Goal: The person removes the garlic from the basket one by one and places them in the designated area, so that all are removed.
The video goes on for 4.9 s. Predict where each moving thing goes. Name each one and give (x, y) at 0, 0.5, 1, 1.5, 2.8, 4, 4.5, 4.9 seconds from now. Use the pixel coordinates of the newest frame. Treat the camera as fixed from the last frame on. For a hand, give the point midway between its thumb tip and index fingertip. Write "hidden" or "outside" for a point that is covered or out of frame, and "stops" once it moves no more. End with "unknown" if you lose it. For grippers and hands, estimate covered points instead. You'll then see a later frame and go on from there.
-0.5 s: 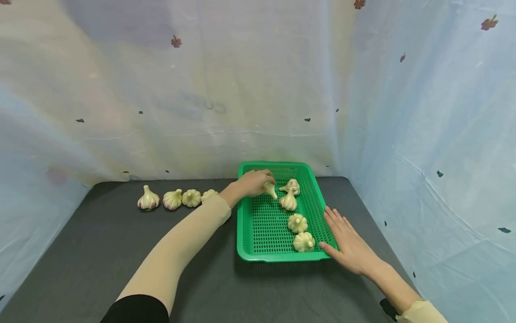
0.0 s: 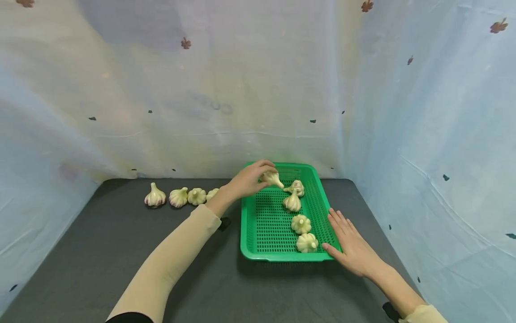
white garlic bulb: (272, 178) (255, 172) (221, 177) (173, 188) (139, 221) stops
left hand: (271, 180) (254, 175) (219, 179) (169, 189) (135, 218) (157, 202) (212, 200) (247, 208)

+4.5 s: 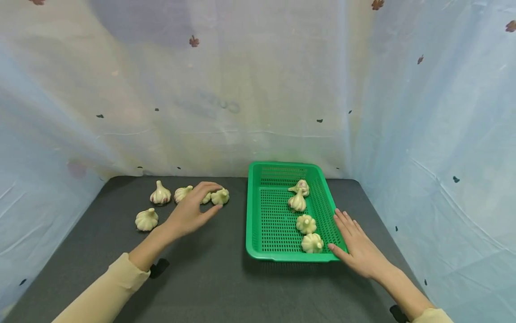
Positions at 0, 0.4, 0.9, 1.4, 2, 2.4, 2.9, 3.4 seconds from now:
white garlic bulb: (306, 224) (306, 224) (306, 224) (306, 224) (308, 226) (307, 226) (307, 224) (307, 213)
left hand: (218, 198) (253, 207) (282, 220) (299, 225) (306, 226) (305, 226) (305, 221) (303, 209)

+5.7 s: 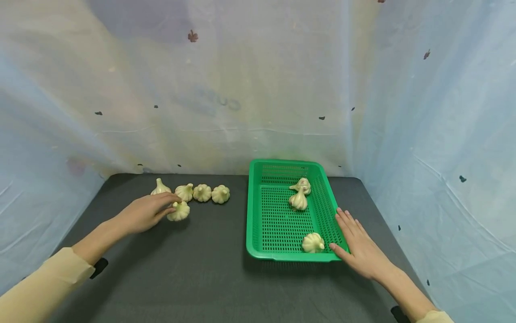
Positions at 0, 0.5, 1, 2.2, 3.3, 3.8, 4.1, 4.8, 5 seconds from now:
white garlic bulb: (179, 211) (171, 216) (172, 218) (168, 220) stops
left hand: (174, 208) (168, 214) (167, 219) (237, 207) (306, 242) (316, 248) (314, 249) (315, 243) (316, 239)

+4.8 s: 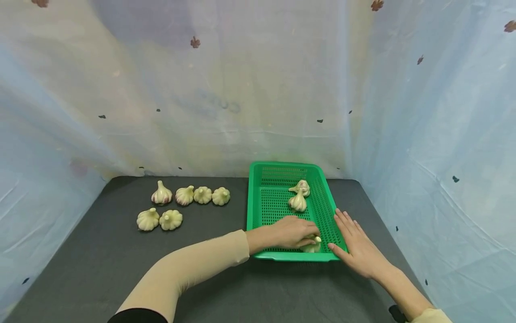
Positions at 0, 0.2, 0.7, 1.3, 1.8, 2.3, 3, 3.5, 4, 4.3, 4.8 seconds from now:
white garlic bulb: (311, 244) (312, 243) (314, 229) (293, 205) (257, 193) (224, 195) (196, 210) (193, 216) stops
left hand: (315, 243) (315, 239) (313, 225) (288, 201) (252, 188) (221, 190) (196, 206) (192, 213) (194, 213) (200, 210) (227, 188)

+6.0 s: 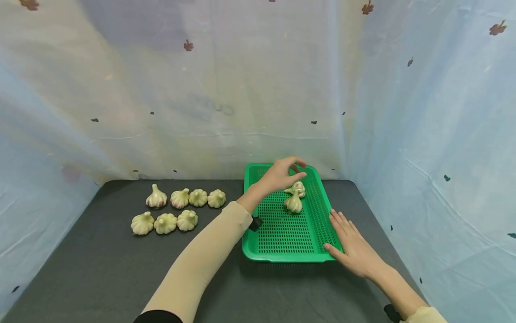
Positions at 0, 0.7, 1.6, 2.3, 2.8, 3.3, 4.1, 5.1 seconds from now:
white garlic bulb with long stem: (293, 205) (293, 205) (294, 203) (300, 194) (298, 188) (280, 184) (227, 198) (208, 219)
left hand: (304, 171) (295, 185) (295, 196) (299, 187) (298, 181) (280, 181) (228, 196) (209, 215)

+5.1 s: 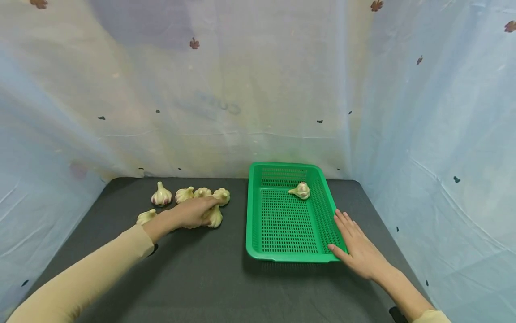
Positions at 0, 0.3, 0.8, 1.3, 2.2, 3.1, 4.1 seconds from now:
left hand: (214, 214) (214, 214) (217, 207) (234, 186) (292, 172) (302, 182) (306, 188)

